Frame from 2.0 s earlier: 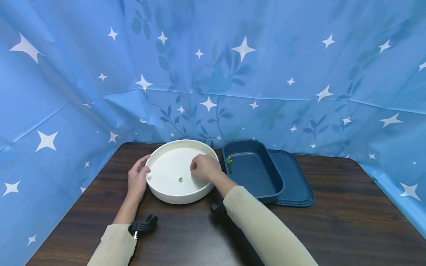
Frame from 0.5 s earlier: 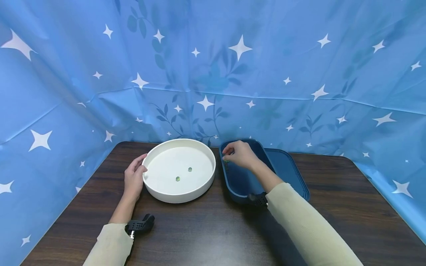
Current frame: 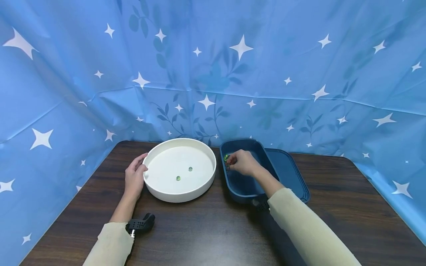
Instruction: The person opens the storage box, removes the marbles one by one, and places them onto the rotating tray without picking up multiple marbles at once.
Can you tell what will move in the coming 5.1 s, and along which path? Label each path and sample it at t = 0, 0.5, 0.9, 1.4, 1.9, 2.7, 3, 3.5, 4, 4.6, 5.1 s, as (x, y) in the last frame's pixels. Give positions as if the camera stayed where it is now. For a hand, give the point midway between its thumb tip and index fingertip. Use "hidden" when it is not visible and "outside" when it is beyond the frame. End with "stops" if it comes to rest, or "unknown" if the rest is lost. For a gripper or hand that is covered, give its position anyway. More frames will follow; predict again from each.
orange glass marble: hidden hidden (228, 168) (227, 165) (226, 159) (203, 161) (193, 163) (186, 164) stops
right hand: (231, 168) (231, 171) (230, 172) (231, 167) (228, 159) (206, 163) (196, 165) (189, 166) (184, 169) stops

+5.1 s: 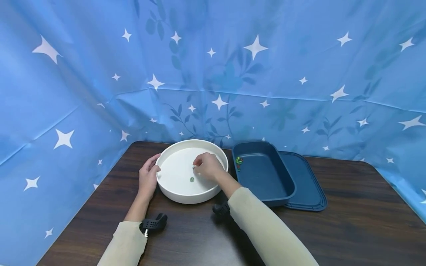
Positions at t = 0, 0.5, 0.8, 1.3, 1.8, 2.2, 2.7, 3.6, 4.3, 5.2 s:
teal glass marble: hidden hidden hidden hidden hidden (241, 172) (241, 173) (242, 166) (229, 158) (197, 163)
right hand: (197, 168) (210, 157) (230, 155) (243, 162) (242, 169) (243, 172) (244, 175) (246, 166) (231, 158) (200, 165)

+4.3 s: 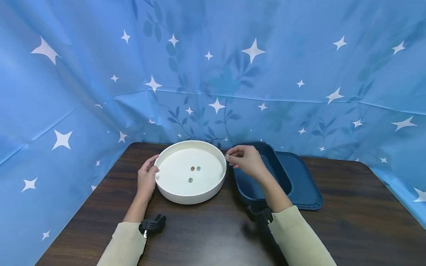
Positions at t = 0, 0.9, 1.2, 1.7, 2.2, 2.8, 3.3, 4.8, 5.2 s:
teal glass marble: (227, 157) (195, 161) (192, 169) (194, 174) stops
right hand: (229, 157) (198, 163) (196, 168) (198, 173) (199, 175) (205, 162) (233, 152) (239, 167) (240, 169)

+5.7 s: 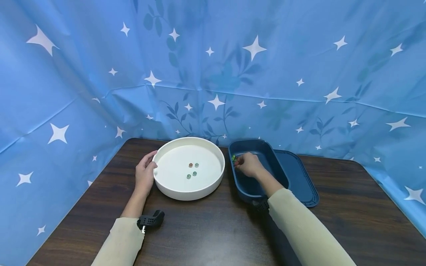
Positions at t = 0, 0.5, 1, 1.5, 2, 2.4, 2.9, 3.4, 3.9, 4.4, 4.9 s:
red glass marble: (236, 163) (236, 159) (221, 156) (201, 162) (191, 166) (193, 170) stops
light green glass marble: hidden hidden hidden hidden hidden hidden hidden hidden (242, 186) (240, 184) (241, 172)
right hand: (238, 168) (238, 160) (224, 157) (203, 163) (194, 169) (195, 172) (202, 167) (240, 174) (246, 189) (243, 184) (243, 172)

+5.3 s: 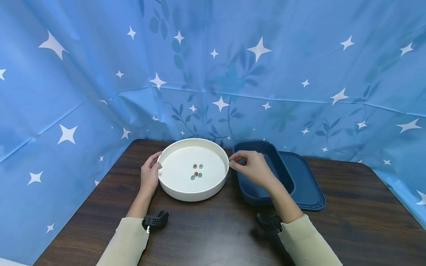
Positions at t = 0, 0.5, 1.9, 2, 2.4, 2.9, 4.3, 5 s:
light green glass marble: (231, 162) (200, 158) (196, 169) (196, 170) (198, 170) (194, 176) stops
right hand: (232, 163) (202, 159) (199, 170) (200, 170) (202, 171) (207, 163) (243, 171) (245, 162)

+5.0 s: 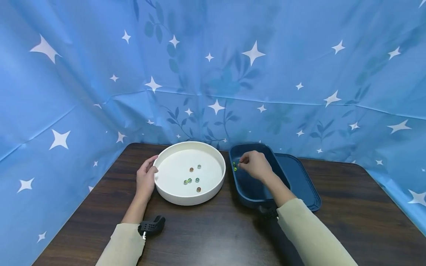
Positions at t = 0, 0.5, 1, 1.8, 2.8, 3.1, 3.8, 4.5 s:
green glass marble: (239, 164) (215, 150) (198, 150) (197, 160) stops
right hand: (242, 165) (219, 150) (201, 151) (200, 160) (217, 147) (231, 151) (237, 158) (240, 168)

